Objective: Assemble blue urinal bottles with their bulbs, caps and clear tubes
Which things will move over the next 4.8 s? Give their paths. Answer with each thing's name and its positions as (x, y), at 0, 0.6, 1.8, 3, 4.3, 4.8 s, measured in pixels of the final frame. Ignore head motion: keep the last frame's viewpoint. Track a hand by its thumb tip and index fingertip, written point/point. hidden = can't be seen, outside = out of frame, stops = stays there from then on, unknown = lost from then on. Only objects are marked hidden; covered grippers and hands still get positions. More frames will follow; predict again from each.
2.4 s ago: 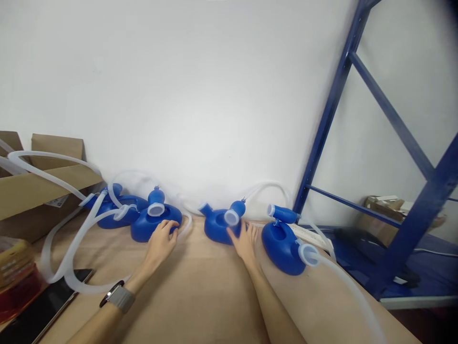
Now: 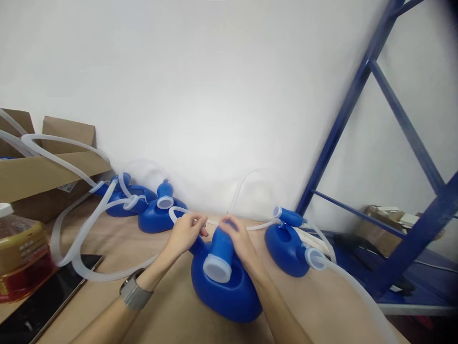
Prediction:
blue bulb with hook handle: (222, 248) (217, 255) (225, 257) (232, 272) (220, 219) (217, 222)
clear tube with attached lid: (250, 172) (239, 229) (206, 229) (208, 224) (297, 242) (280, 238)
translucent cap with tab: (217, 269) (217, 280) (227, 277) (237, 304) (194, 217) (179, 218)
white plastic ring: hidden (186, 234) hidden hidden hidden (181, 267)
left hand: (211, 214)/(204, 228) (183, 201)/(183, 216) (200, 250)/(181, 250) unknown
right hand: (219, 222)/(219, 224) (212, 232)/(211, 233) (220, 228)/(213, 233) (218, 241)/(214, 245) (229, 216)/(241, 210) (230, 211)/(233, 213)

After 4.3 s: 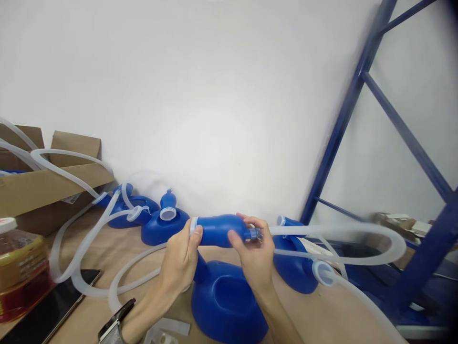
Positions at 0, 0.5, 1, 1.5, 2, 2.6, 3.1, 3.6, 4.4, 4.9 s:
blue bulb with hook handle: (220, 230) (218, 233) (217, 238) (218, 234) (218, 247) (212, 235) (205, 226) (210, 226) (230, 246) (238, 262)
clear tube with attached lid: (301, 255) (284, 250) (279, 248) (288, 252) (286, 250) (285, 248) (292, 235) (292, 235) (159, 246) (195, 237)
translucent cap with tab: (194, 229) (180, 229) (188, 239) hidden hidden hidden hidden hidden hidden hidden
white plastic ring: hidden (201, 233) (198, 240) (200, 235) (183, 241) (147, 301) stops
left hand: (198, 223)/(204, 230) (187, 229)/(182, 222) (194, 243)/(191, 239) (208, 234)/(199, 239) (189, 248)/(175, 250) (207, 241)/(209, 219) (207, 237)/(201, 215) (205, 237)/(206, 214) (231, 257)/(226, 248) (237, 274)/(237, 256)
right hand: (230, 228)/(242, 221) (231, 221)/(235, 223) (226, 226)/(231, 225) (228, 225)/(234, 221) (226, 231)/(233, 229) (245, 221)/(234, 211) (239, 221)/(239, 206) (241, 217)/(240, 203) (276, 201)/(277, 194) (276, 212)/(294, 197)

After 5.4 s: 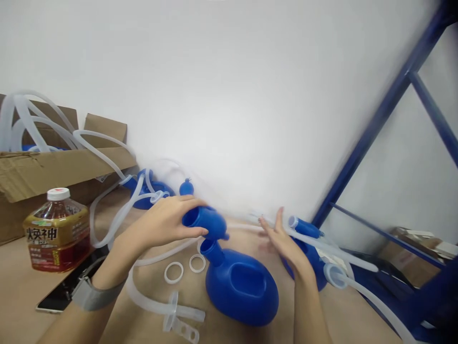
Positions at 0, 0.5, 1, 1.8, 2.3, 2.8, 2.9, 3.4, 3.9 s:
blue bulb with hook handle: (206, 222) (229, 227) (257, 224) (233, 232) (227, 232) (247, 231) (248, 233) (240, 239) (245, 239)
clear tube with attached lid: (243, 226) (209, 220) stops
white plastic ring: (173, 272) (173, 272) (173, 272) (173, 272) (203, 288) (195, 266) (192, 260) (230, 230) (236, 230)
left hand: (208, 228)/(208, 205) (230, 227)/(227, 202) unknown
right hand: (260, 215)/(283, 209) (225, 253)/(227, 208) (253, 238)/(254, 211) (230, 249)/(227, 216) (225, 251)/(225, 213) (243, 248)/(242, 213) (246, 250)/(244, 215) (240, 261)/(235, 217) (245, 258)/(237, 220)

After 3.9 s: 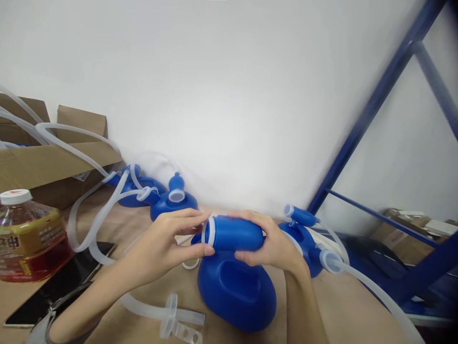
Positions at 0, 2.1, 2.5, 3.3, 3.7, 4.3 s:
blue bulb with hook handle: (235, 234) (235, 216) (238, 225) (229, 227) (231, 233) (234, 234)
white plastic ring: (209, 232) hidden (221, 263) (202, 227) (208, 232) (211, 233)
right hand: (235, 254)/(225, 214) (230, 228)/(233, 202) (232, 243)/(231, 207) (223, 243)/(222, 210) (227, 247)/(222, 217) (226, 249)/(225, 199)

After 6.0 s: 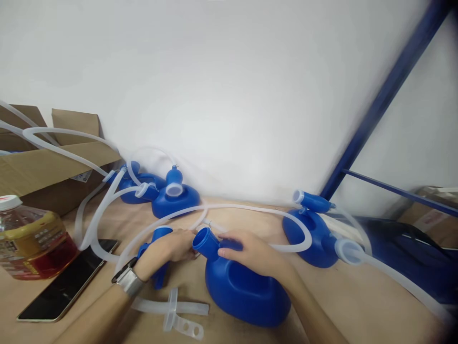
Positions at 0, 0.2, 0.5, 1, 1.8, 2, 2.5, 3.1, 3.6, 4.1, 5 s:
blue urinal bottle: (245, 287) (244, 285) (244, 286) (244, 287) (246, 290) (246, 291) (244, 291) (246, 283) (233, 259) (249, 283) (242, 281)
blue bulb with hook handle: (157, 253) (157, 253) (157, 253) (157, 253) (157, 253) (157, 253) (157, 253) (157, 253) (157, 253) (160, 256) (180, 204)
white plastic ring: hidden (191, 239) (187, 231) (204, 238) (201, 247) (200, 245) hidden hidden hidden (203, 241) (198, 244)
white plastic ring: (163, 227) (163, 227) (163, 227) (163, 227) (163, 227) (163, 227) (163, 227) (163, 227) (163, 227) (170, 228) (195, 201)
right hand: (218, 252)/(215, 235) (219, 250)/(217, 236) (219, 249)/(218, 236) (220, 282)/(215, 240) (220, 289)/(212, 244) (220, 287)/(212, 244) (220, 288)/(213, 246) (218, 288)/(213, 255) (218, 286)/(211, 248) (221, 288)/(213, 245) (203, 225)/(208, 224)

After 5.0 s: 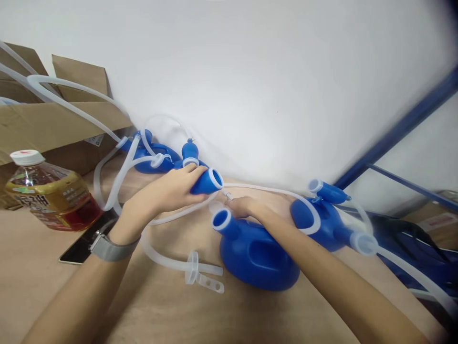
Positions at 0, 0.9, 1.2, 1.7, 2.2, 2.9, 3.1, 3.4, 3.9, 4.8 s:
blue bulb with hook handle: (203, 180) (237, 179) (261, 196) (277, 200) (271, 198) (273, 203) (275, 201) (276, 201) (269, 204) (262, 199)
translucent cap with tab: (218, 206) (275, 184) (289, 199) (300, 205) (294, 206) (293, 209) (293, 207) (292, 207) (288, 208) (279, 203)
white plastic ring: (215, 178) (259, 184) hidden hidden hidden hidden hidden hidden hidden hidden
left hand: (211, 194)/(209, 173) (244, 192)/(249, 165) (259, 207)/(268, 181) (279, 210)/(276, 189) (273, 208)/(273, 180) (272, 210)/(267, 188) (272, 202)/(269, 189) (270, 201)/(269, 189) (263, 211)/(265, 187) (224, 208)/(224, 199)
right hand: (218, 202)/(222, 201) (297, 175)/(285, 178) (280, 168)/(276, 164) (318, 173)/(291, 150) (279, 177)/(272, 157) (278, 175)/(280, 165) (278, 176)/(277, 170) (276, 174)/(272, 170) (271, 177)/(269, 169) (265, 192)/(269, 186)

